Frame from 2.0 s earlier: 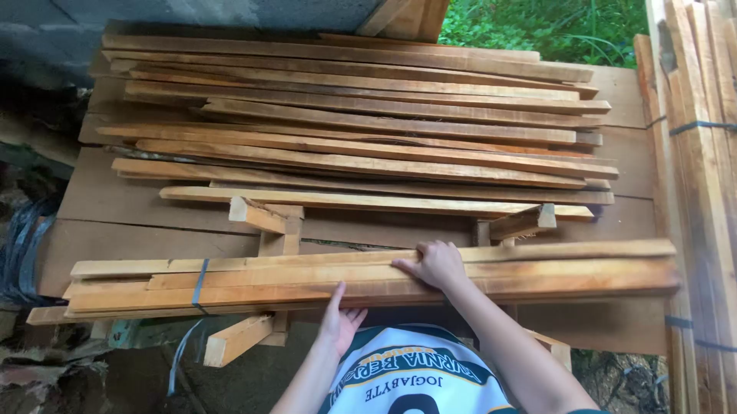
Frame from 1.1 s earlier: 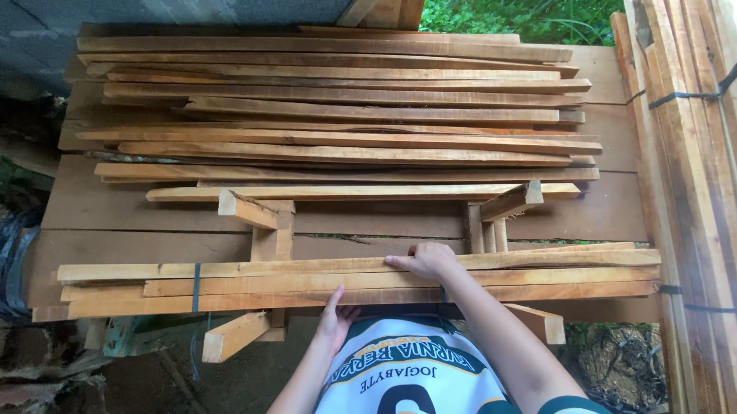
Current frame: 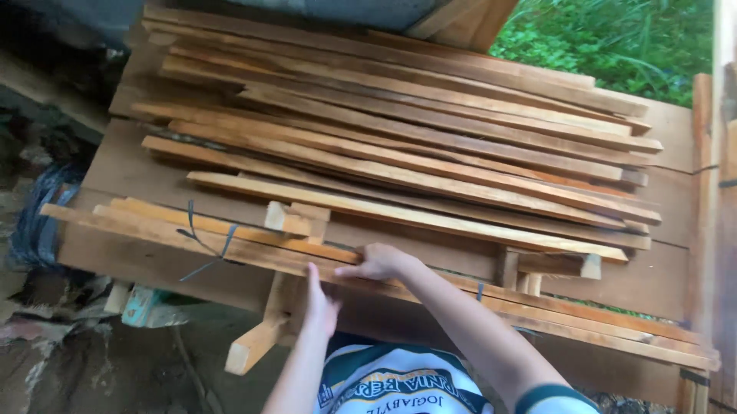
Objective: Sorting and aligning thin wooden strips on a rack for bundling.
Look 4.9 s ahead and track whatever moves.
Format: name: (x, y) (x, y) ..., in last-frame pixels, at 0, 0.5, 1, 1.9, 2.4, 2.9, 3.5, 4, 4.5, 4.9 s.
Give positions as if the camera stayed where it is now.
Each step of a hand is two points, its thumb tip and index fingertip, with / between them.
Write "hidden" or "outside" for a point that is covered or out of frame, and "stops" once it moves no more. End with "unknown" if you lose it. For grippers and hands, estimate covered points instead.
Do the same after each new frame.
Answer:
tied bundle of thin wooden strips: (374, 277) (363, 266) (361, 267) (369, 274) (375, 273) (369, 274) (378, 275) (385, 280) (364, 273) (360, 265)
left hand: (306, 242)/(324, 269) (294, 229)/(303, 245) (301, 238)/(311, 251) (417, 276)/(432, 278) (427, 273)/(429, 280) (380, 287)/(387, 285) (382, 274)/(376, 278) (392, 273)/(383, 282) (281, 344)/(288, 346) (199, 233)/(236, 237)
right hand: (339, 276)/(358, 268) (317, 280)/(335, 249) (317, 279)/(332, 244) (451, 292)/(463, 295) (457, 283)/(465, 287) (429, 279)/(427, 272) (433, 279)/(429, 271) (441, 284)/(444, 265) (307, 273)/(300, 236) (231, 243)/(258, 227)

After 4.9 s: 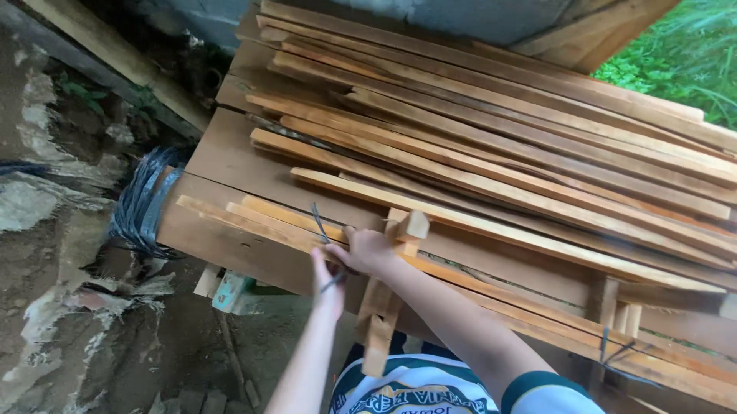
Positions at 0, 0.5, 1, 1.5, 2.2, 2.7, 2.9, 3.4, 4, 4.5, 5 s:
tied bundle of thin wooden strips: (455, 293) (463, 298) (463, 298) (466, 304) (470, 310) (465, 323) (471, 327) (468, 321) (461, 326) (454, 338) (450, 334)
left hand: (308, 237)/(326, 242) (309, 239)/(329, 238) (308, 231)/(320, 240) (309, 244)/(335, 242) (329, 332)/(334, 346) (454, 315)/(441, 321) (453, 304)/(451, 318) (438, 316)/(443, 321) (433, 324)/(435, 323) (417, 329)/(424, 336) (408, 321)/(414, 324)
right hand: (328, 250)/(348, 236) (317, 243)/(340, 246) (316, 241)/(339, 243) (322, 238)/(339, 247) (438, 301)/(451, 283) (478, 296)/(488, 308) (476, 301)/(489, 312) (467, 306)/(497, 306) (476, 316)/(497, 317) (492, 330)/(510, 339) (487, 325)/(512, 340)

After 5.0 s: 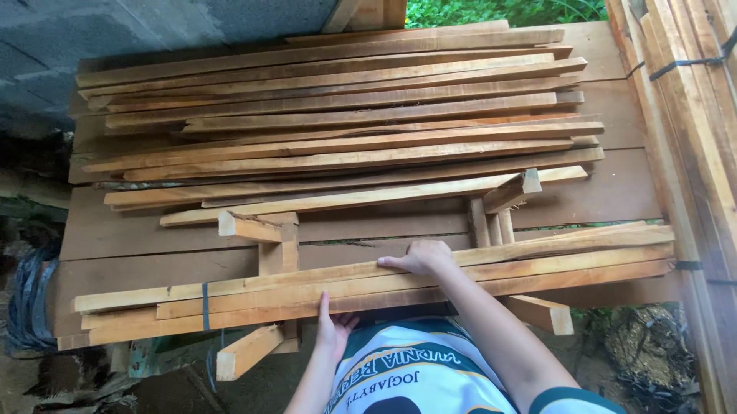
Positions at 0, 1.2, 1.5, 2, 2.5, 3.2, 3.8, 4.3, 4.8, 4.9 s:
tied bundle of thin wooden strips: (363, 289) (401, 275) (397, 276) (386, 271) (372, 286) (355, 297) (359, 291) (355, 294) (359, 288) (362, 292)
left hand: (322, 295)/(340, 296) (491, 244)/(465, 239) (480, 251)/(462, 246) (485, 254)/(464, 241) (430, 278)/(430, 265) (343, 299)/(358, 324) (335, 296)/(340, 308) (327, 314)/(334, 310) (335, 324)/(336, 306) (336, 326)/(337, 310)
right hand: (378, 264)/(416, 266) (492, 259)/(482, 277) (484, 259)/(471, 278) (476, 262)/(462, 273) (453, 290)/(446, 313) (348, 279)/(380, 279) (341, 284)/(366, 271) (372, 272)/(398, 266) (388, 300)/(404, 262) (395, 306)/(406, 269)

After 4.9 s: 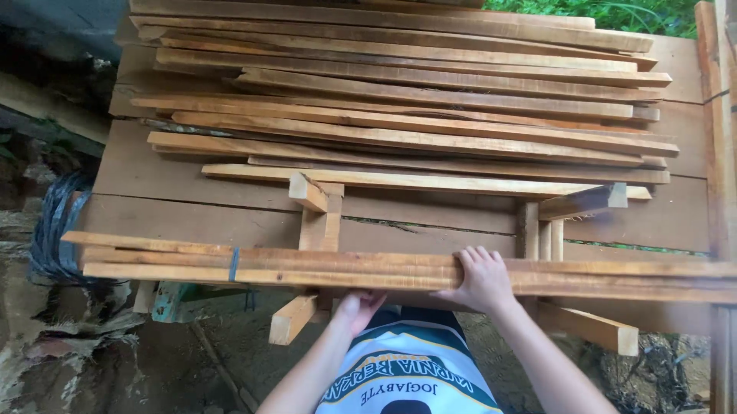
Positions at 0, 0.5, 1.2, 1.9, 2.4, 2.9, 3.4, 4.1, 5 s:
tied bundle of thin wooden strips: (403, 271) (396, 281) (420, 286) (413, 282) (415, 286) (409, 294) (389, 292) (376, 286) (355, 278)
left hand: (370, 300)/(369, 284) (389, 322)/(386, 321) (550, 283)/(508, 273) (539, 284)/(498, 273) (543, 283)/(500, 271) (477, 291)/(466, 264) (403, 310)/(407, 272) (307, 304)/(306, 296) (201, 274)/(242, 263)
right hand: (440, 291)/(456, 256) (436, 301)/(451, 267) (543, 277)/(517, 298) (528, 277)/(500, 281) (528, 278)/(499, 284) (489, 323)/(492, 316) (436, 315)/(443, 282) (333, 283)/(345, 265) (220, 267)/(247, 262)

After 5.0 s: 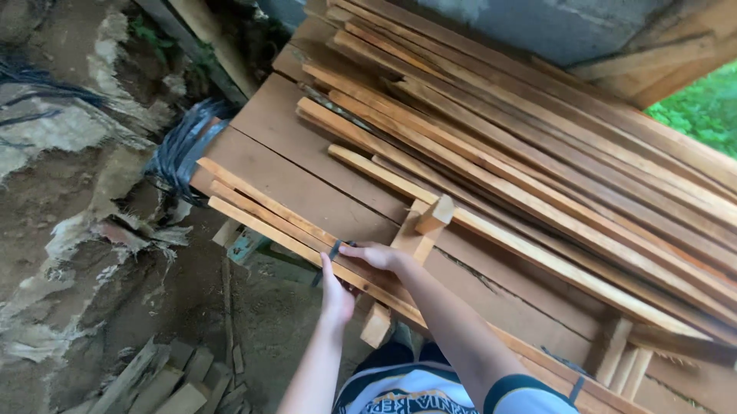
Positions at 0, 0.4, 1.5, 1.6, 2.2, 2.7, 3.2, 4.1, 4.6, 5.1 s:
tied bundle of thin wooden strips: (449, 325) (454, 335) (461, 331) (457, 321) (467, 331) (477, 338) (488, 354) (480, 351) (453, 339) (443, 333)
left hand: (319, 247)/(343, 252) (344, 247)/(339, 263) (463, 300)/(429, 317) (454, 304)/(424, 315) (447, 307)/(432, 317) (605, 388)/(584, 359) (605, 397)/(565, 374) (494, 359)/(497, 361) (401, 308)/(400, 311) (402, 295)/(394, 307)
right hand: (337, 250)/(348, 254) (343, 243)/(350, 251) (484, 318)/(493, 331) (483, 318)/(499, 327) (494, 328)/(508, 332) (557, 396)/(538, 404) (583, 400)/(543, 402) outside (472, 343)/(500, 352) (476, 345)/(484, 332)

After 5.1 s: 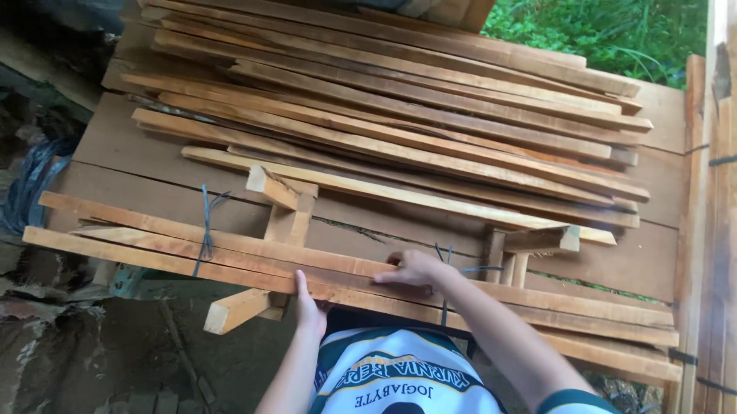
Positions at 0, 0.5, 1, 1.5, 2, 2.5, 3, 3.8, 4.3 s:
tied bundle of thin wooden strips: (351, 282) (350, 285) (350, 287) (358, 275) (382, 281) (444, 298) (606, 351) (712, 354) (728, 308)
left hand: (296, 261)/(308, 275) (292, 278)/(311, 274) (292, 277)/(306, 274) (299, 266)/(311, 269) (293, 275)/(314, 267) (337, 271)/(355, 260) (541, 270)/(539, 259) outside/(683, 260) outside/(709, 210)
right hand: (377, 281)/(393, 267) (424, 297)/(435, 272) (420, 297)/(431, 275) (431, 288)/(444, 277) (486, 300)/(498, 281) (578, 364)/(585, 332) outside outside outside/(723, 400)

